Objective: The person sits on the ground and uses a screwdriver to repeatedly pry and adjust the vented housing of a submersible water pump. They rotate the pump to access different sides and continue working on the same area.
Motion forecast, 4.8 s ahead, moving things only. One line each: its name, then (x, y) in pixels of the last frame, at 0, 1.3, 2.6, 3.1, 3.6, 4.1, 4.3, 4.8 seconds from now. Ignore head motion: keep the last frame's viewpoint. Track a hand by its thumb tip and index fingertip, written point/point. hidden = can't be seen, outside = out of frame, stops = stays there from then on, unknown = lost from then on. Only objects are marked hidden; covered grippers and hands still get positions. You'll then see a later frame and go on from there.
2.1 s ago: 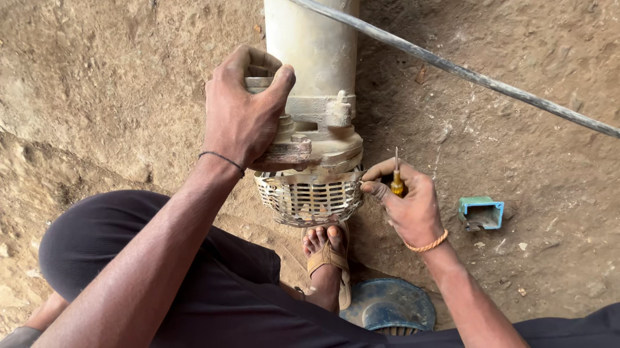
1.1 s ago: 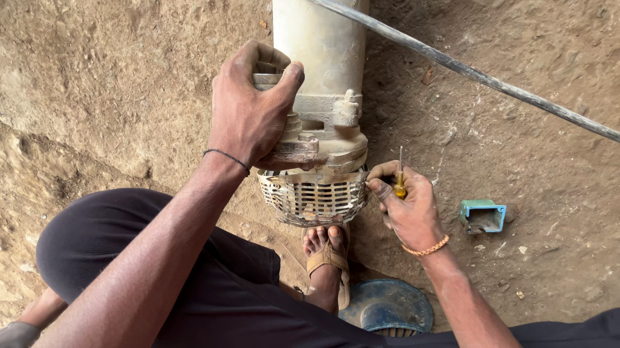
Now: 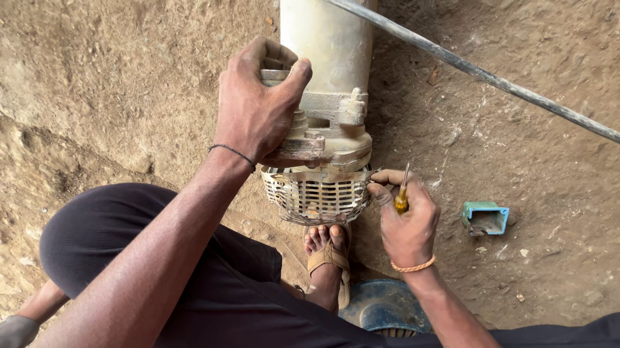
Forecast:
yellow-handled screwdriver: (402, 195) (409, 165) (406, 186) (406, 204) (417, 191) (419, 182) (416, 181) (410, 167)
left hand: (302, 65)/(292, 70) (297, 63)/(288, 69) (298, 62)/(289, 69) (300, 64)/(290, 71) (304, 61)/(296, 68) (311, 59)/(300, 64) stops
right hand: (374, 185)/(379, 178) (381, 180)/(378, 164) (376, 188)/(376, 170) (369, 188)/(376, 182) (374, 187)/(377, 187) (378, 184)/(387, 171) (377, 186)/(381, 172) (374, 181)/(380, 175)

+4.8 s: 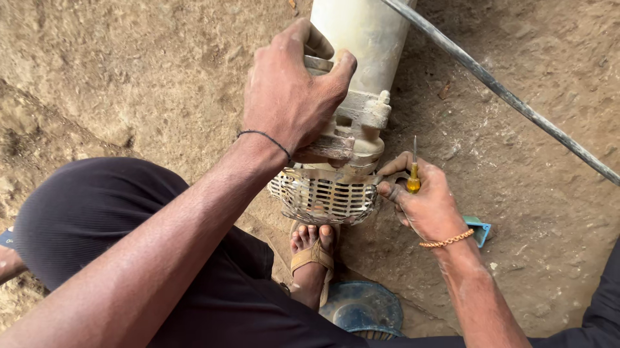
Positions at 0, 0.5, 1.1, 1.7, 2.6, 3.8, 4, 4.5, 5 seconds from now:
yellow-handled screwdriver: (414, 176) (409, 213) (417, 211) (425, 212) (407, 206) (394, 197) (394, 206) (397, 199) (399, 186)
left hand: (343, 55)/(324, 50) (337, 49)/(320, 56) (322, 52)/(308, 62) (321, 47)/(307, 63) (315, 45)/(302, 57) (313, 46)/(298, 56) (314, 44)/(298, 56) (315, 46)/(303, 59) (312, 46)/(297, 58)
right hand: (376, 186)/(382, 180) (378, 190)/(387, 187) (383, 187)/(389, 184) (395, 188)/(393, 188) (371, 196)/(375, 187) (385, 191)/(380, 179) (382, 185)/(383, 175) (367, 179)/(376, 176) (370, 176)/(375, 176)

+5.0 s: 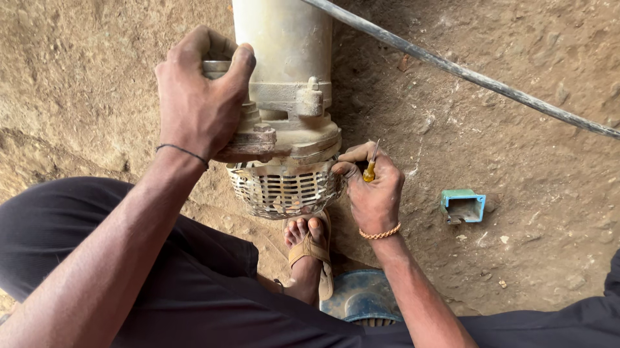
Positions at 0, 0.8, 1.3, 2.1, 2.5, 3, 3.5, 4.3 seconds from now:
yellow-handled screwdriver: (370, 169) (380, 190) (374, 200) (380, 177) (379, 166) stops
left hand: (240, 47)/(233, 62) (250, 49)/(244, 65) (252, 50)/(247, 62) (251, 47)/(247, 60) (253, 47)/(246, 59) (255, 52)/(251, 65) stops

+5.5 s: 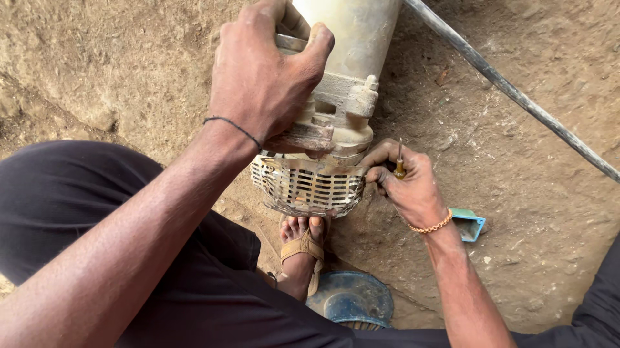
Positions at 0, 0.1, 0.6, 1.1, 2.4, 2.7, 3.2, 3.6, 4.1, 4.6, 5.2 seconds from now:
submersible water pump: (334, 91) (334, 90) (333, 88) (334, 89) (335, 77) (330, 71) (331, 49) (337, 44) (339, 80) (336, 45) (290, 54)
yellow-handled screwdriver: (399, 167) (399, 166) (395, 166) (397, 166) (393, 160) (386, 157) (399, 147) (434, 205) (445, 216) (429, 192) (421, 114)
left hand: (320, 31)/(301, 44) (317, 30)/(300, 41) (313, 26)/(302, 33) (313, 25)/(300, 36) (360, 198)/(245, 156) (355, 189)/(237, 145) (352, 177)/(251, 127) (365, 150)/(245, 91) (338, 139)/(219, 85) (309, 48)/(260, 10) (215, 42)/(211, 18)
right hand: (365, 171)/(363, 169) (366, 171)/(364, 167) (375, 170)/(366, 166) (381, 170)/(362, 161) (367, 171)/(371, 161) (357, 168)/(365, 161) (368, 149)/(372, 147) (420, 197)/(432, 178) (429, 200)/(419, 197) (419, 172)/(407, 170) (403, 101)/(391, 93)

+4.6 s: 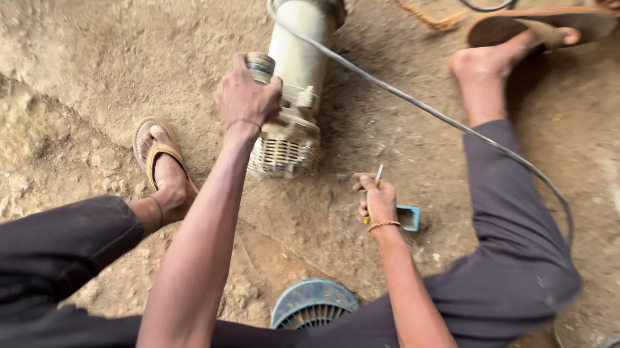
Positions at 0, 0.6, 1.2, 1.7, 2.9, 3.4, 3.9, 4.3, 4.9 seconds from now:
submersible water pump: (294, 79) (268, 90) (256, 98) (246, 105) (333, 133) (320, 118) (315, 115) (312, 119) (309, 117)
yellow-handled screwdriver: (374, 191) (356, 129) (306, 149) (297, 114) (392, 184) (412, 209) (348, 203) (336, 198) (329, 195)
left hand: (277, 77)/(250, 61) (222, 79)/(221, 71) (201, 77)/(208, 73) (192, 80)/(194, 51) (290, 132)/(276, 124) (313, 158)/(256, 139) (342, 206)/(288, 180) stops
right hand: (364, 175)/(356, 176) (343, 121)/(336, 119) (306, 121)/(298, 120) (288, 108)/(282, 117) (379, 152)/(377, 158) (402, 209)/(401, 193) (343, 208)/(331, 189) (340, 208)/(326, 189) (342, 208)/(321, 189)

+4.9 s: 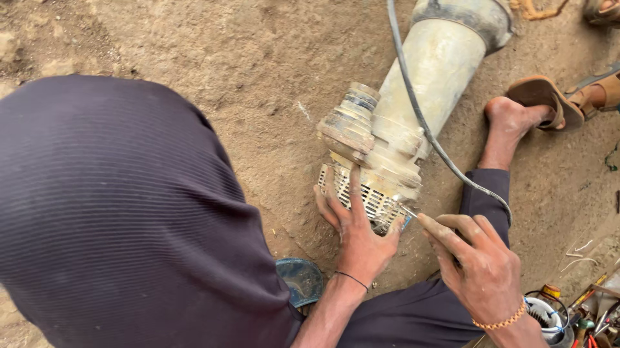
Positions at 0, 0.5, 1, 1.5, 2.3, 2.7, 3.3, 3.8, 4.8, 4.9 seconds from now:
yellow-handled screwdriver: (422, 221) (420, 217) (448, 241) (423, 224) (425, 225) (428, 225) (428, 229) (412, 215) stops
left hand: (403, 224)/(352, 169) (404, 224)/(353, 171) (404, 226)/(353, 171) (405, 218)/(353, 170) (409, 218)/(354, 171) (409, 216)/(353, 170) (398, 232)/(350, 170) (391, 225)/(346, 167) (394, 230)/(348, 169) (392, 231)/(347, 169)
right hand: (432, 241)/(422, 215) (431, 239)/(422, 214) (435, 238)/(441, 220) (402, 213)/(409, 214) (402, 216)/(408, 217) (404, 214)/(410, 213) (404, 212)/(414, 210) (389, 205)/(395, 207) (405, 212)/(408, 196) (405, 213)/(406, 195)

